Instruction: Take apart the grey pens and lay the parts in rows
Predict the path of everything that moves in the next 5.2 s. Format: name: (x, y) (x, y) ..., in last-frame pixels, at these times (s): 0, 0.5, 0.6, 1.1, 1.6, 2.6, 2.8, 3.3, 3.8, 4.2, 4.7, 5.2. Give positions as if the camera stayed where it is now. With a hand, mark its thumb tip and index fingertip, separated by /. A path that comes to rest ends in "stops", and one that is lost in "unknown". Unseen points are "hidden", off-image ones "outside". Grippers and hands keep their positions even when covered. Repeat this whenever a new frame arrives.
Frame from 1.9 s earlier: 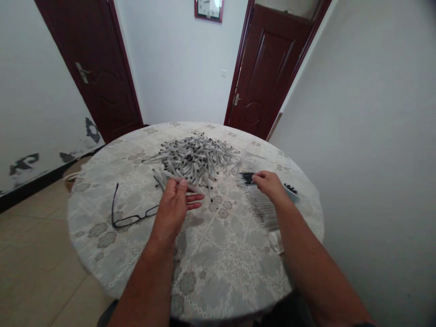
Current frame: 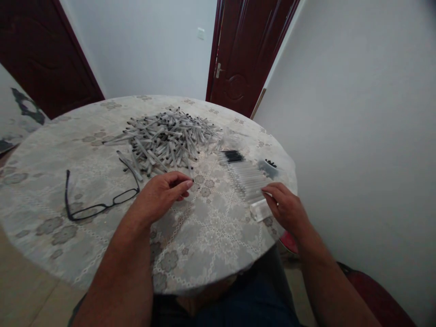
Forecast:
grey pen barrel: (190, 170) (190, 170) (190, 170) (190, 170) (187, 168) (166, 168) (167, 168) (168, 169) (168, 168) (169, 169) (167, 167) (163, 167)
left hand: (195, 184)/(193, 186) (193, 182)/(191, 185) (193, 182)/(190, 184) (162, 166)/(164, 172) (162, 165)/(164, 171) (169, 162)/(173, 170) (174, 164)/(177, 172) (172, 163)/(176, 170) (172, 164)/(176, 169) (172, 164)/(176, 169) (172, 164)/(177, 169) (169, 164)/(172, 168)
right hand: (266, 195)/(259, 191) (266, 200)/(258, 196) (266, 199)/(258, 195) (254, 199)/(248, 197) (194, 188)/(191, 186) (203, 168)/(196, 181) (195, 172)/(191, 188) (191, 177)/(189, 184) (195, 175)/(191, 180) (190, 179)/(191, 176) unknown

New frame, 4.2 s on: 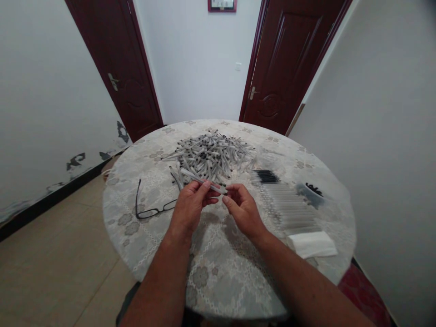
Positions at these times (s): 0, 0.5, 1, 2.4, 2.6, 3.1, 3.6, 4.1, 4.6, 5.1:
grey pen barrel: (208, 185) (207, 183) (204, 183) (216, 186) (216, 187) (190, 179) (197, 179) (206, 182) (230, 199) (230, 201)
thin black pen refill: hidden hidden hidden (235, 206) (231, 207) (257, 199) (257, 171) hidden hidden hidden
left hand: (211, 181)/(213, 186) (212, 182)/(214, 186) (209, 181)/(211, 184) (224, 189)/(222, 192) (225, 190)/(223, 193) (202, 177)/(202, 182) (205, 178)/(205, 183) (218, 185)/(216, 192) (233, 206)/(227, 217) (229, 204)/(226, 216)

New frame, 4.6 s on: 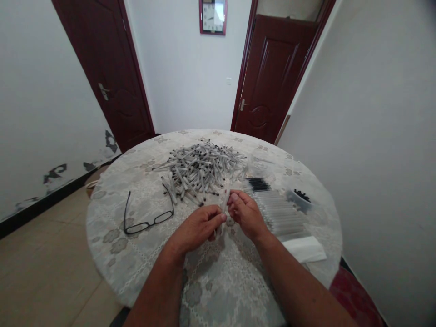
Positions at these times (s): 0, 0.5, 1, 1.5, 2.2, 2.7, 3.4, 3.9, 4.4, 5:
grey pen barrel: (223, 209) (224, 210) (222, 210) (232, 204) (249, 190) (221, 215) (277, 228) (293, 233) (290, 239) (290, 239)
grey pen with black tip: hidden hidden hidden hidden hidden hidden hidden hidden (198, 200) (189, 200)
left hand: (226, 215)/(221, 228) (223, 214)/(219, 226) (224, 208)/(219, 223) (210, 202)/(213, 215) (216, 206)/(218, 210) (211, 196)/(209, 195) (215, 200)/(212, 202) (212, 196)/(209, 198) (192, 189)/(191, 190) (167, 188)/(167, 189)
right hand: (232, 196)/(227, 197) (225, 201)/(225, 208) (224, 205)/(223, 210) (233, 203)/(231, 208) (249, 188)/(247, 182) (216, 220)/(218, 217) (273, 230)/(269, 228) (306, 234)/(298, 230) (289, 237)/(282, 232) (201, 216)/(195, 205)

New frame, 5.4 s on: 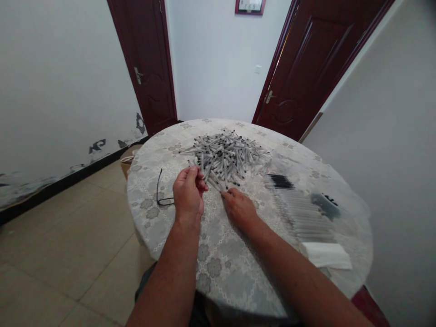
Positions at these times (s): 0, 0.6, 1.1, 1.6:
grey pen with black tip: (214, 184) (221, 179) (229, 179) (228, 178)
left hand: (199, 168)/(198, 170) (228, 178)/(227, 178) (236, 180)/(234, 182) (236, 179)/(235, 183)
right hand: (226, 200)/(223, 198) (250, 189)/(248, 189) (253, 188)/(244, 201) (246, 193)/(246, 192)

